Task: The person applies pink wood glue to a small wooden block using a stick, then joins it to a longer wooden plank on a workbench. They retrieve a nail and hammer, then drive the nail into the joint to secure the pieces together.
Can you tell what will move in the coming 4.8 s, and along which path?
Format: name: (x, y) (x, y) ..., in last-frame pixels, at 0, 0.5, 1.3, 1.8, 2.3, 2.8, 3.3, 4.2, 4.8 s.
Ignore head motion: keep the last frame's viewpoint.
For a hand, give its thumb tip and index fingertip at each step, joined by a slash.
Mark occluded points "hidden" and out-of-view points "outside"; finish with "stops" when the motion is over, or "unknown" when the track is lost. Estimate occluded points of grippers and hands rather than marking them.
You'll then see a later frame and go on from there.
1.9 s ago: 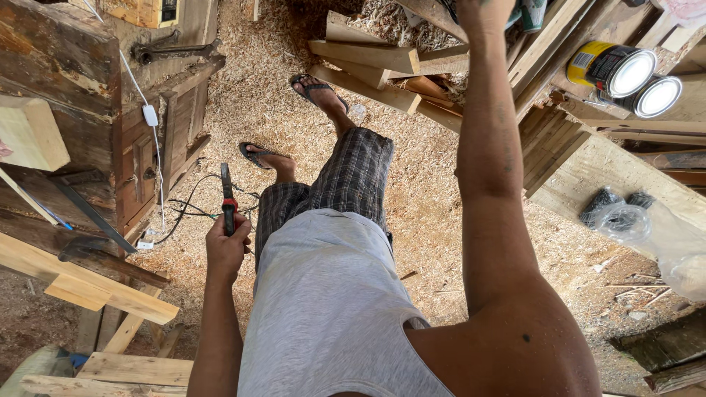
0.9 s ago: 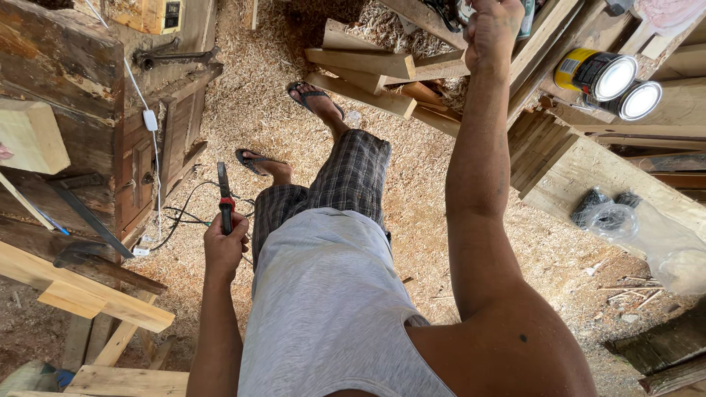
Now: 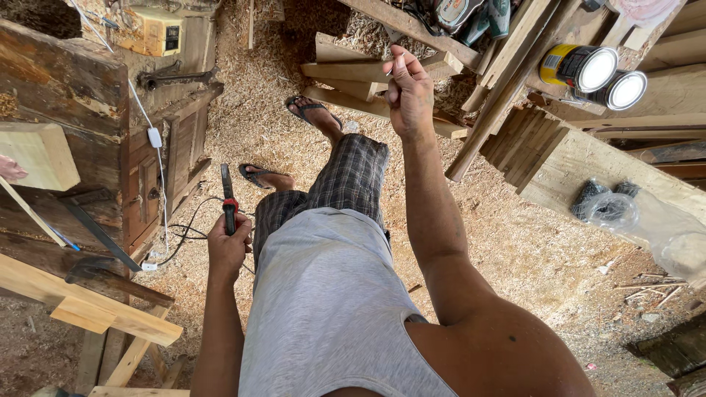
red and black pliers: (228, 200) (232, 208) (216, 241) (162, 303) (148, 312) (157, 297) (163, 280) (134, 254) (106, 298)
small metal nails: (389, 73) (401, 62) (261, 165) (150, 258) (132, 277) (126, 281) hidden hidden (132, 261)
left hand: (249, 223)/(247, 221) (252, 229)/(249, 228) (236, 252)/(265, 242) (182, 330)/(214, 296) (171, 344)/(198, 307) (185, 327)/(202, 299) (200, 308)/(203, 296) (171, 264)/(169, 260) (138, 304)/(116, 299)
right hand: (401, 59)/(395, 49) (413, 46)/(410, 41) (280, 148)/(277, 150) (171, 264)/(180, 251) (156, 283)/(168, 279) (146, 287)/(163, 284) (141, 268)/(141, 267) (121, 210)/(137, 215) (135, 245)/(132, 252)

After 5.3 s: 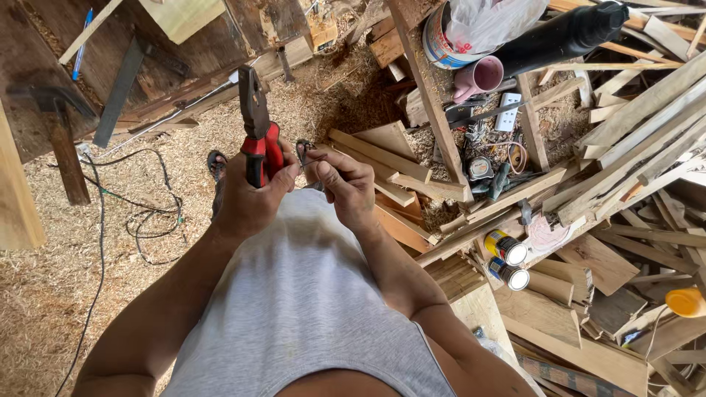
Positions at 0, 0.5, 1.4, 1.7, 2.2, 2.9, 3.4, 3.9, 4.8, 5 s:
red and black pliers: (259, 135) (295, 150) (308, 174) (301, 176) (275, 173) (322, 162) (469, 109) stops
small metal nails: (309, 162) (336, 131) (324, 145) (321, 147) hidden hidden hidden hidden hidden hidden
pale wood block with pink glue: (183, 14) (183, 14) (183, 14) (183, 14) (183, 14) (183, 14) (183, 14) (183, 14) (183, 14) outside
thin wooden glue stick: (92, 29) (92, 29) (92, 29) (92, 29) (92, 29) (92, 29) (92, 29) (92, 29) (92, 29) (102, 15)
left hand: (297, 167)/(292, 159) (305, 177)/(308, 174) (316, 213)/(326, 193) (314, 218)/(318, 194) (283, 208)/(288, 212) (316, 185)/(307, 182) (446, 141)/(441, 119) (260, 156)/(254, 155) (102, 37)/(83, 17) (107, 30)/(106, 26)
right hand: (323, 167)/(313, 158) (353, 136)/(352, 129) (337, 162)/(340, 152) (337, 165)/(336, 155) (280, 156)/(275, 148) (380, 169)/(377, 165) (399, 217)/(395, 212) (450, 136)/(442, 132) (209, 33)/(239, 2) (181, 26)/outside

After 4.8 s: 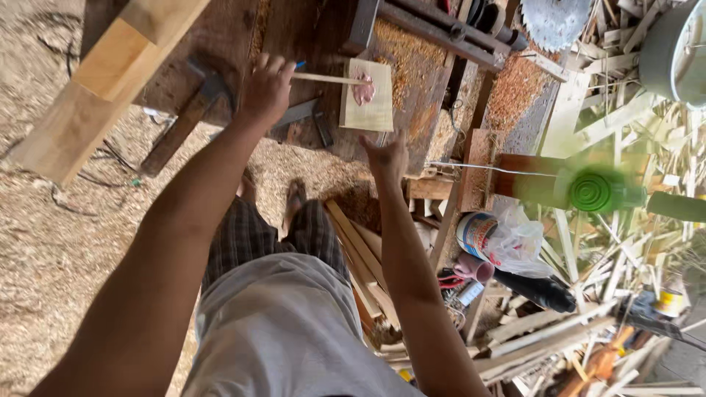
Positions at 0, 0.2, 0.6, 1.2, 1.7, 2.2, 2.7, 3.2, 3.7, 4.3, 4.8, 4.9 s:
small metal nails: hidden hidden hidden hidden hidden hidden hidden hidden (60, 56) (92, 85) hidden hidden
pale wood block with pink glue: (367, 96) (367, 95) (375, 96) (435, 66) (425, 76) (425, 76) hidden hidden hidden hidden hidden hidden
thin wooden glue stick: (323, 77) (309, 82) (324, 82) (385, 69) (376, 72) (376, 72) (376, 72) hidden hidden hidden hidden hidden
metal try square: (293, 114) (293, 114) (293, 114) (293, 114) (260, 124) (264, 43) (246, 49) stops
claw hammer with wooden handle: (190, 114) (190, 114) (190, 114) (190, 114) (186, 120) (169, 204) (128, 297) (178, 258) (126, 181) (116, 148) (81, 126) (91, 118)
left hand: (289, 87)/(290, 68) (293, 82)/(293, 78) (301, 87)/(307, 83) (370, 74)/(369, 64) (203, 133)/(169, 124) (182, 215)/(179, 219) (156, 283)/(168, 290) (196, 238)/(202, 236) (158, 167)/(164, 174) (154, 148)/(108, 163) (124, 122)/(55, 131) (122, 115)/(53, 116)
right hand: (359, 139)/(390, 137) (346, 122)/(380, 123) (353, 126)/(400, 117) (407, 96)/(441, 96) (314, 136)/(336, 136) (308, 80)/(333, 88) (207, 67)/(215, 77) (61, 32)/(76, 47) (64, 58)/(69, 61) (82, 80)/(87, 87) (85, 79)/(94, 80) (85, 76)/(93, 80)

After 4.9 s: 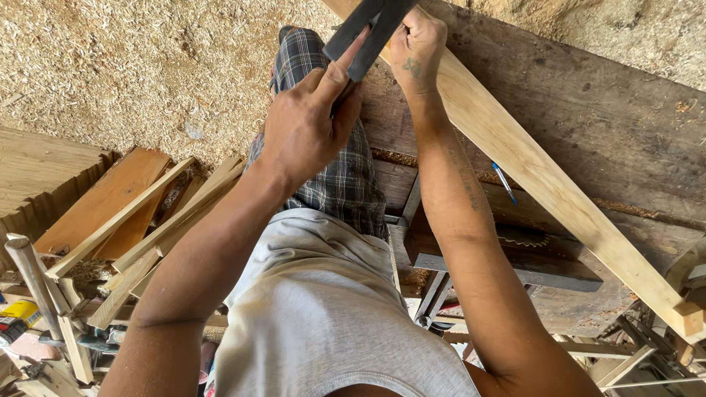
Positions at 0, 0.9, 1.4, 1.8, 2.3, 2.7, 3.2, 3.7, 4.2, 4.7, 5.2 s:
small metal nails: hidden hidden (477, 47) (445, 50) (433, 44) hidden hidden hidden hidden (380, 21) (380, 21)
claw hammer with wooden handle: (353, 61) (351, 45) (304, 99) (371, 100) (394, 93) (425, 90) (448, 115) (427, 89) (275, 68) (239, 65) (233, 31)
left hand: (357, 87)/(356, 28) (349, 82)/(345, 31) (313, 133)/(296, 90) (364, 134)/(356, 81) (382, 126)/(381, 71) (403, 130)/(413, 78) (411, 140)/(440, 97) (400, 126)/(414, 75) (291, 109)/(264, 60) (261, 101)/(245, 73) (258, 82)/(234, 44)
right hand: (393, 8)/(388, 17) (394, 12)/(389, 19) (477, 34)/(473, 18) (455, 51)/(453, 45) (440, 51)/(436, 41) (437, 49)/(432, 51) (444, 64)/(437, 55) (438, 59)/(428, 60) (374, 48)/outside (360, 43)/outside (369, 50)/(404, 3)

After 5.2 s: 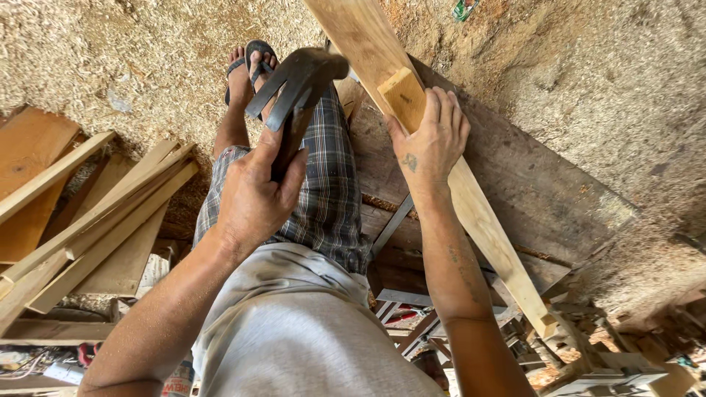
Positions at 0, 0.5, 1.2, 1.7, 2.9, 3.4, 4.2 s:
claw hammer with wooden handle: (292, 116) (374, 167) (390, 200) (349, 227) (328, 133) (348, 102) (347, 89)
left hand: (302, 160)/(285, 121) (362, 204)/(366, 165) (374, 230)/(369, 210) (399, 222)/(402, 211) (338, 172)/(324, 144) (350, 155)/(342, 127) (354, 116)/(353, 96)
right hand: (387, 117)/(431, 89) (391, 118)/(425, 96) (402, 115)/(411, 111) (394, 112)/(426, 99) (399, 113)/(436, 87) (391, 113)/(426, 90) (386, 115)/(424, 89)

